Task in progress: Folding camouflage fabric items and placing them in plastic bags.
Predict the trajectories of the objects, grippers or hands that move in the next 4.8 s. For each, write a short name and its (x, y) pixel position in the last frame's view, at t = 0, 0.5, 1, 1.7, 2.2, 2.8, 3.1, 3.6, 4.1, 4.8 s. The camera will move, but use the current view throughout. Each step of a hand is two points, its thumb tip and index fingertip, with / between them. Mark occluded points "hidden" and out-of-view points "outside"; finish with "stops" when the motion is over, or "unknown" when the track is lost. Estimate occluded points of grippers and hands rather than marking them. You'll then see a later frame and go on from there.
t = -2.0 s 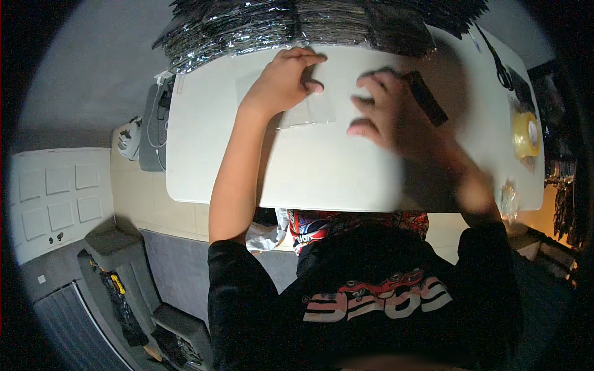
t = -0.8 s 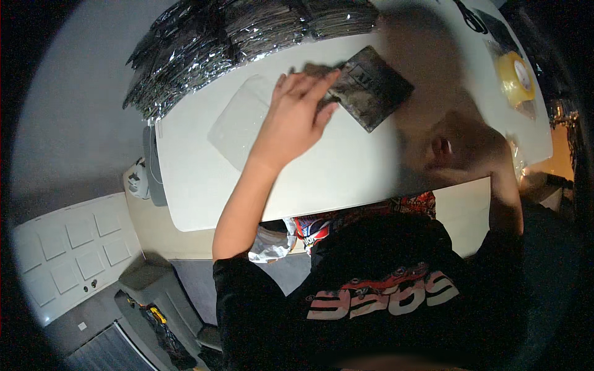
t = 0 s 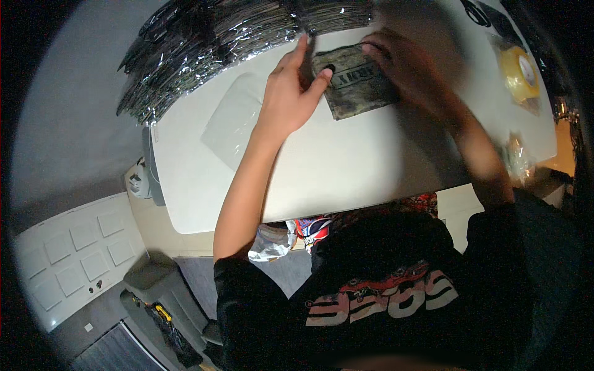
camouflage fabric with ARMY print: (357, 82) (370, 101) (368, 105) (364, 92) (366, 96) (358, 84) (358, 85) (333, 99) (332, 111) (350, 113)
left hand: (326, 72)/(307, 42) (341, 120)/(336, 96) (331, 139)/(337, 118) (342, 136)/(343, 116) (344, 128)/(341, 111) (334, 84)/(324, 81) (335, 86)/(319, 81) (346, 94)/(319, 72) (351, 106)/(336, 93) (365, 119)/(357, 91)
right hand: (368, 50)/(370, 43) (377, 93)/(379, 78) (363, 129)/(355, 91) (372, 132)/(372, 114) (385, 133)/(391, 123) (366, 78)/(368, 69) (366, 79)/(368, 66) (354, 110)/(336, 77) (359, 109)/(344, 83) (365, 123)/(353, 92)

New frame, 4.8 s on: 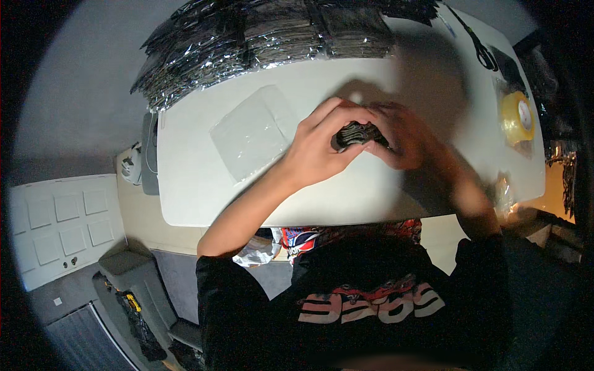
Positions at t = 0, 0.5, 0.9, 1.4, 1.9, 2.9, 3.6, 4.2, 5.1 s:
camouflage fabric with ARMY print: (359, 135) (367, 126) (374, 124) (373, 125) (363, 145) (359, 141) (380, 132) (354, 108) (374, 121)
clear plastic bag: (254, 133) (254, 133) (268, 139) (322, 159) (330, 175) (365, 139) (358, 99) (347, 109) (362, 116)
left hand: (368, 143)/(366, 117) (319, 105)/(317, 83) (275, 107)/(266, 90) (320, 110)/(318, 110) (335, 120)/(334, 119) (398, 112)/(392, 103) (370, 134)/(391, 101) (390, 142)/(410, 104) (377, 137)/(381, 101)
right hand: (366, 147)/(360, 117) (364, 144)/(359, 111) (379, 141)/(372, 109) (373, 136)/(371, 125) (361, 158)/(353, 145) (364, 152)/(356, 130) (372, 124)/(367, 114) (376, 140)/(368, 113) (374, 162)/(375, 133)

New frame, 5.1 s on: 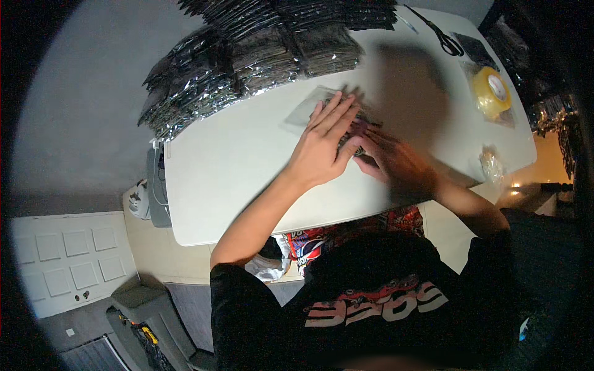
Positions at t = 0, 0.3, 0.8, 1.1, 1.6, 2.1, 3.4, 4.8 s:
camouflage fabric with ARMY print: (353, 125) (346, 123) (324, 113) (326, 114) (327, 113) (327, 113) (316, 140) (317, 139)
clear plastic bag: (339, 121) (333, 119) (320, 112) (321, 113) (321, 112) (322, 112) (317, 138) (318, 139)
left hand: (357, 138)/(355, 106) (359, 142)/(358, 108) (361, 145)/(358, 114) (357, 140)/(360, 111) (358, 143)/(365, 117) (358, 146)/(365, 119) (297, 99)/(296, 103) (312, 92)/(308, 83)
right hand: (360, 162)/(355, 135) (360, 157)/(352, 138) (340, 149)/(324, 125) (336, 146)/(320, 121) (342, 146)/(327, 120) (343, 153)/(325, 125) (337, 174)/(296, 147) (333, 170)/(297, 143)

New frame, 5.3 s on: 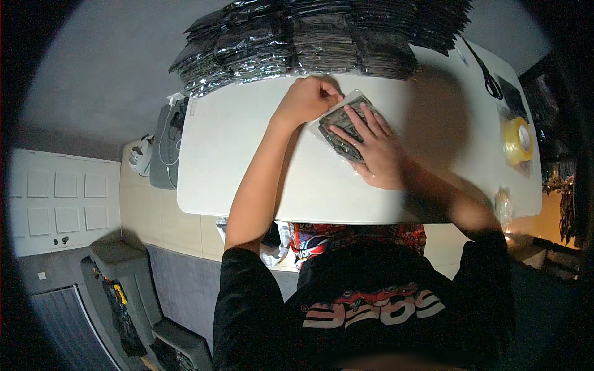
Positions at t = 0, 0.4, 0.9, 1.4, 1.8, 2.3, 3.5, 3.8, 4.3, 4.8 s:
camouflage fabric with ARMY print: (355, 130) (353, 130) (353, 129) (351, 127) (352, 129) (353, 129) (351, 126) (353, 125) (356, 126) (345, 139)
left hand: (337, 99)/(336, 96) (341, 102)/(338, 100) (338, 101)/(336, 100) (338, 100)/(333, 99) (338, 99)/(332, 100) (339, 99)/(332, 98) (336, 101)/(332, 97) (336, 99)/(334, 96) (353, 97)/(353, 77) (343, 98)/(316, 103)
right hand: (351, 161)/(333, 128) (355, 161)/(329, 132) (356, 160)/(331, 134) (357, 160)/(335, 131) (351, 150)/(346, 113) (349, 152)/(345, 113) (357, 153)/(347, 122) (357, 155)/(347, 121) (362, 158)/(351, 125) (411, 150)/(406, 127)

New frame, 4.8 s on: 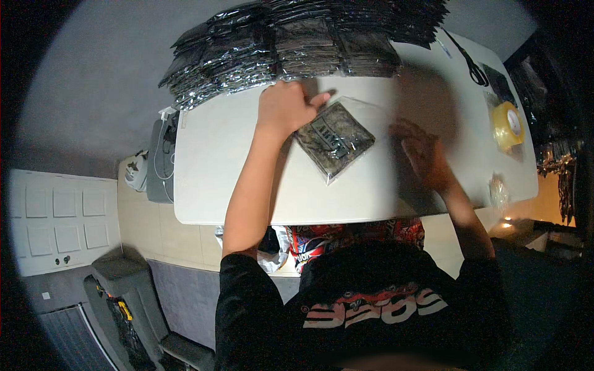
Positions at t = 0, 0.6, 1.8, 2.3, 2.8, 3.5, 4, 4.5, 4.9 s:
camouflage fabric with ARMY print: (334, 140) (346, 109) (365, 100) (357, 91) (355, 143) stops
clear plastic bag: (339, 137) (349, 100) (365, 96) (358, 87) (355, 146) stops
left hand: (329, 101)/(303, 107) (334, 72)/(335, 70) (333, 79)/(331, 79) (322, 79)/(322, 78) (330, 190)/(335, 181) (327, 164)/(320, 168) (321, 162)/(304, 163) (366, 148)/(359, 105) (348, 152)/(334, 121)
right hand: (400, 145)/(393, 123) (376, 115)/(379, 103) (395, 85)/(391, 80) (394, 75)/(390, 75) (397, 177)/(399, 173) (387, 157)/(399, 164) (386, 151)/(403, 152) (364, 138)/(354, 115) (353, 146)/(345, 114)

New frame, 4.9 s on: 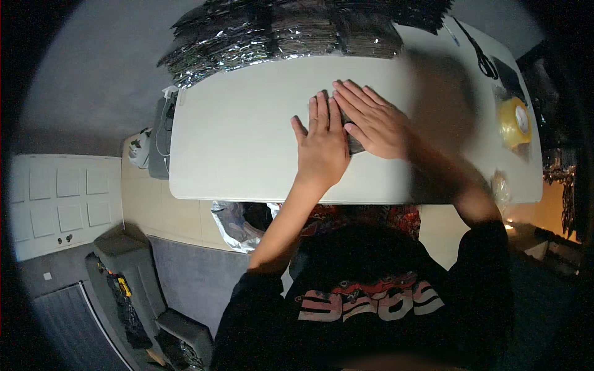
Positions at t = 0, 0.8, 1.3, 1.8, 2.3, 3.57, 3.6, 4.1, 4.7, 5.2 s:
camouflage fabric with ARMY print: (343, 122) (357, 120) (346, 159) (380, 94) (371, 26) (375, 19) stops
clear plastic bag: (343, 122) (357, 120) (347, 159) (380, 92) (371, 26) (375, 19) stops
left hand: (343, 131)/(329, 100) (365, 193)/(361, 144) (321, 187)/(324, 179) (339, 68)/(342, 71) (352, 73)/(353, 90) (361, 82)/(369, 66) (361, 83)/(368, 67) (361, 82)/(368, 66) (353, 77)/(353, 59) (352, 79)/(354, 64)
right hand: (348, 126)/(340, 93) (381, 100)/(371, 85) (366, 125)/(349, 111) (392, 78)/(387, 74) (389, 21)/(395, 26) (372, 52)/(372, 15) (374, 53)/(373, 15) (378, 57)/(370, 12) (376, 58)/(368, 8) (383, 66)/(376, 12)

